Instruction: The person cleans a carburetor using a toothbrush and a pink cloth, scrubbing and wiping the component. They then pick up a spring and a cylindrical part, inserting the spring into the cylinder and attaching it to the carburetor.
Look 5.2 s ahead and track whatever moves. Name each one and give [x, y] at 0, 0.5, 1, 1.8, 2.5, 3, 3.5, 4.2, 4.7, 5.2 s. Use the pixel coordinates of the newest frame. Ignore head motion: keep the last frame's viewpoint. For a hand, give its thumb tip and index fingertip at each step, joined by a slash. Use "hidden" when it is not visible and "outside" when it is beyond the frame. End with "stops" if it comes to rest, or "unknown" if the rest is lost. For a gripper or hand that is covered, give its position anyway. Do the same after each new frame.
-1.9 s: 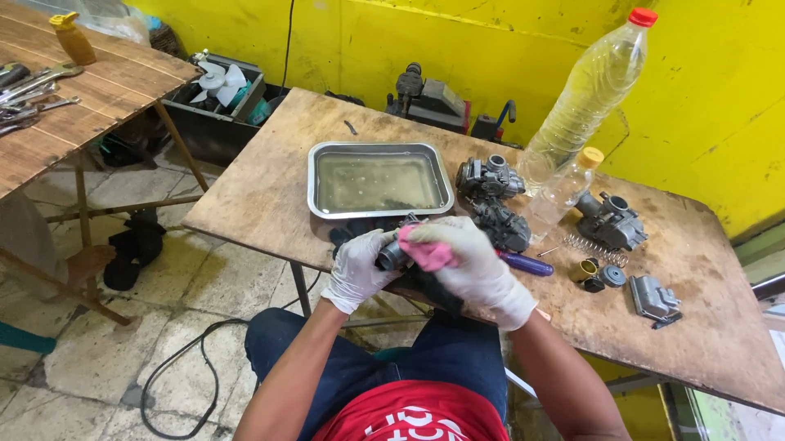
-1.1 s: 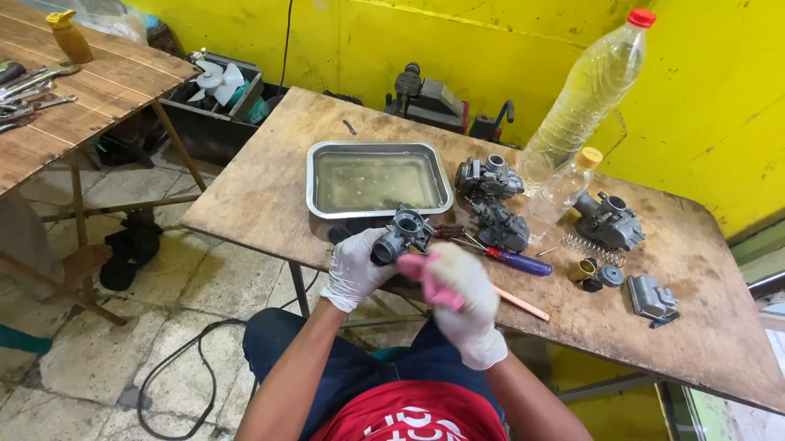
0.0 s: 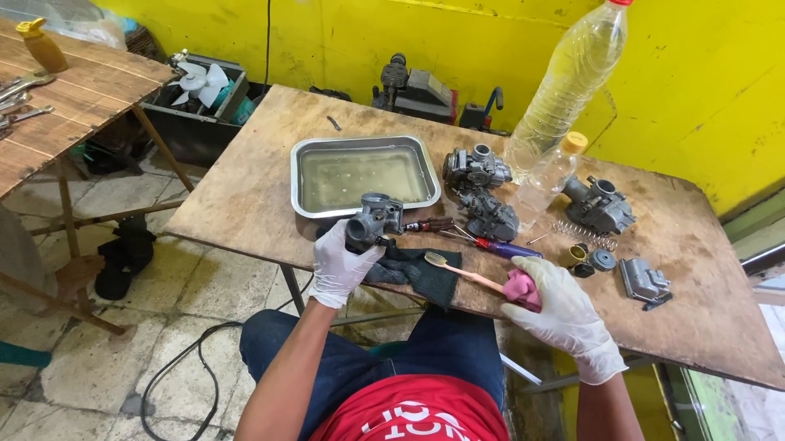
grey carburetor body: [373, 222] [376, 223] [380, 224] [357, 216] [369, 231] [385, 245] [387, 247] [393, 245] stops
pink cloth: [521, 289] [543, 286] stops
metal coil spring: [585, 235] [585, 235] [565, 231] [584, 205] [591, 210] [425, 223] [405, 239] [398, 238] [402, 229] [392, 231]
left hand: [386, 238]/[364, 234] [381, 244]/[366, 235] [391, 241]/[366, 241] [363, 225]/[355, 217] [364, 241]/[365, 233] [389, 266]/[376, 248] [398, 264]/[381, 249] [399, 258]/[381, 247] stops
right hand: [502, 310]/[514, 259] [621, 238]/[620, 224] [564, 232]/[564, 225] [575, 212]/[576, 191] [585, 213]/[594, 194] [443, 228]/[449, 192] [404, 247]/[397, 224] [542, 237]/[536, 215] [574, 265]/[581, 261] [558, 260]/[564, 254]

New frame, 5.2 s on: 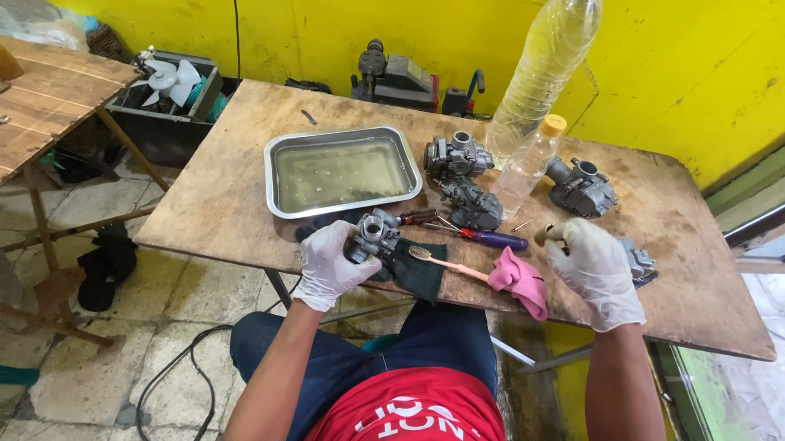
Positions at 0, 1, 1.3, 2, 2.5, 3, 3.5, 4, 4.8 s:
metal coil spring: [373, 227] [371, 223] [372, 223] [370, 223] [371, 223] [385, 220] [414, 221] stops
brass cylindrical throttle slide: [547, 234] [544, 239] [543, 241] [542, 243] [543, 243] [484, 234] [456, 211] [452, 216] [457, 217]
left hand: [378, 251]/[362, 240] [378, 250]/[362, 239] [380, 251]/[362, 237] [377, 251]/[362, 237] [377, 251]/[364, 236] [380, 249]/[369, 226] [386, 247]/[383, 217] [386, 248]/[387, 211] [397, 262]/[357, 185]
right hand: [544, 245]/[549, 238] [525, 227]/[532, 222] [541, 206]/[540, 195] [554, 240]/[548, 231] [547, 251]/[542, 235] [476, 244]/[479, 222] [454, 221]/[466, 198] [457, 227]/[469, 205] [462, 227]/[477, 206]

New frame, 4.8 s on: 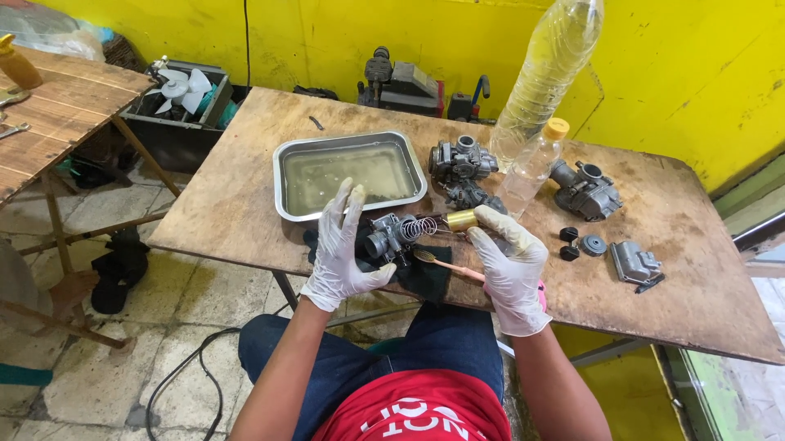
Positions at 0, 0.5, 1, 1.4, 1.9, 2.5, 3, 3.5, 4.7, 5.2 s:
brass cylindrical throttle slide: [461, 220] [495, 241] [459, 270] [446, 281] [448, 279] [445, 281] [453, 281] [454, 223] [430, 221] [427, 223]
left hand: [401, 265]/[362, 189] [444, 286]/[399, 219] [473, 293]/[448, 246] [454, 301]/[439, 259] [454, 303]/[439, 261] [454, 302]/[439, 262] [463, 316]/[435, 258] [435, 294]/[395, 243] [422, 282]/[377, 237] [428, 270]/[386, 224]
right hand: [466, 230]/[480, 209] [506, 242]/[503, 220] [464, 278]/[478, 245] [455, 298]/[466, 269] [453, 301]/[473, 255] [456, 304]/[458, 272] [468, 294]/[458, 263] [459, 234]/[455, 201] [431, 227]/[424, 200] [430, 227]/[424, 202]

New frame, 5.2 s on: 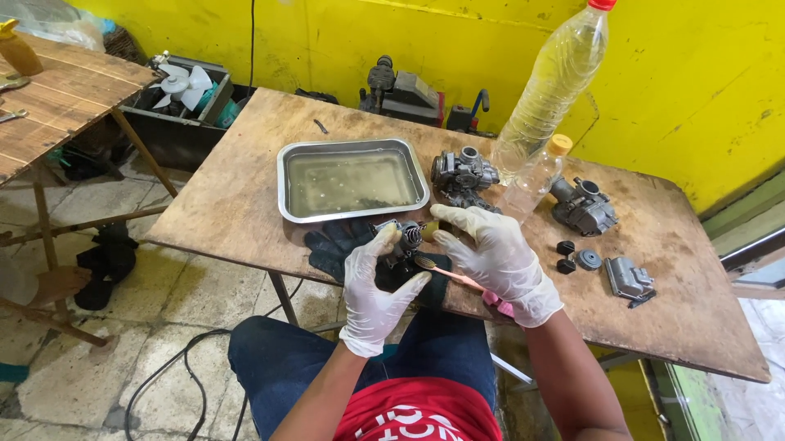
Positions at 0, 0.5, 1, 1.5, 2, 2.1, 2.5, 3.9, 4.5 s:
brass cylindrical throttle slide: [430, 229] [430, 233] [430, 235] [430, 234] [428, 227] [426, 222] [429, 223] [424, 223] [408, 223]
left hand: [432, 275]/[393, 228] [441, 264]/[413, 220] [446, 250]/[430, 220] [441, 249]/[429, 216] [432, 244]/[429, 212] [430, 240]/[424, 211] [414, 228]/[403, 186] [402, 283]/[396, 217] [394, 271]/[400, 215]
right hand: [436, 233]/[431, 208] [428, 227]/[432, 216] [433, 222]/[437, 220] [432, 227]/[435, 218] [436, 216]/[430, 206] [437, 219]/[430, 200] [436, 222]/[433, 204] [421, 219]/[416, 202] [418, 226]/[398, 210]

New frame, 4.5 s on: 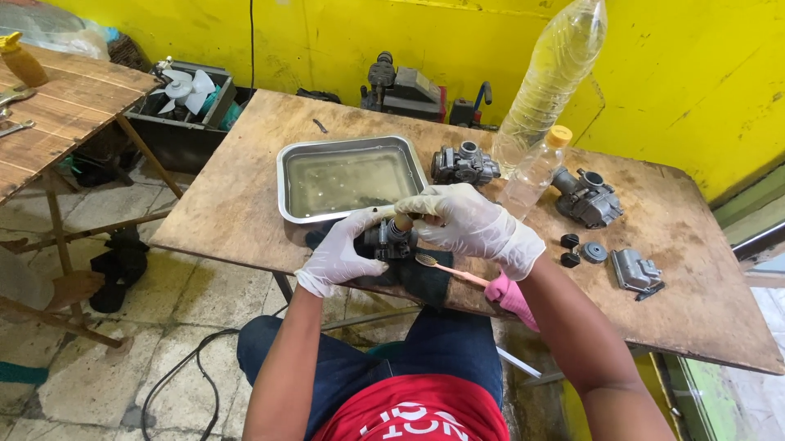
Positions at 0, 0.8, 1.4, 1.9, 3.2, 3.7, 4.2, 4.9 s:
grey carburetor body: [386, 240] [386, 240] [382, 241] [387, 237] [400, 238] [397, 236] [401, 240] [401, 245]
brass cylindrical throttle slide: [404, 220] [398, 226] [393, 228] [411, 220] [420, 221] [419, 225] [415, 228] [414, 230]
left hand: [392, 269]/[397, 212] [383, 266]/[401, 218] [378, 269]/[397, 219] [405, 274]/[397, 213] [428, 269]/[400, 219] [430, 269]/[387, 203] [426, 276]/[399, 209] [428, 276]/[401, 219]
right hand: [414, 223]/[394, 208] [409, 231]/[418, 225] [403, 232]/[408, 226] [424, 227]/[408, 208] [428, 223]/[425, 208] [425, 218]/[424, 215] [420, 216]/[417, 209] [411, 226]/[413, 213]

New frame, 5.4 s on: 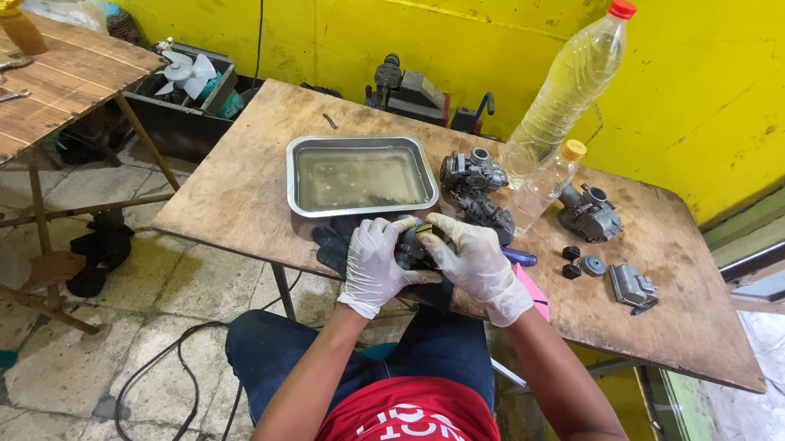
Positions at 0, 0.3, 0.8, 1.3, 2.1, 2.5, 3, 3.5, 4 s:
grey carburetor body: [412, 249] [413, 248] [407, 232] [409, 231] [412, 238] stops
brass cylindrical throttle slide: [426, 230] [427, 233] [437, 224] [437, 221] [442, 230] [444, 236] [442, 238] [441, 243] [431, 237]
left hand: [434, 280]/[413, 223] [438, 284]/[415, 220] [433, 272]/[389, 189] [429, 274]/[402, 195] [430, 269]/[398, 199] [430, 270]/[400, 203] [429, 266]/[399, 200] stops
right hand: [424, 234]/[427, 215] [431, 240]/[428, 215] [445, 232]/[440, 208] [443, 230]/[440, 207] [445, 242]/[443, 215] [452, 244]/[450, 222] [446, 249]/[443, 223] [446, 254]/[442, 225] [438, 248]/[427, 221]

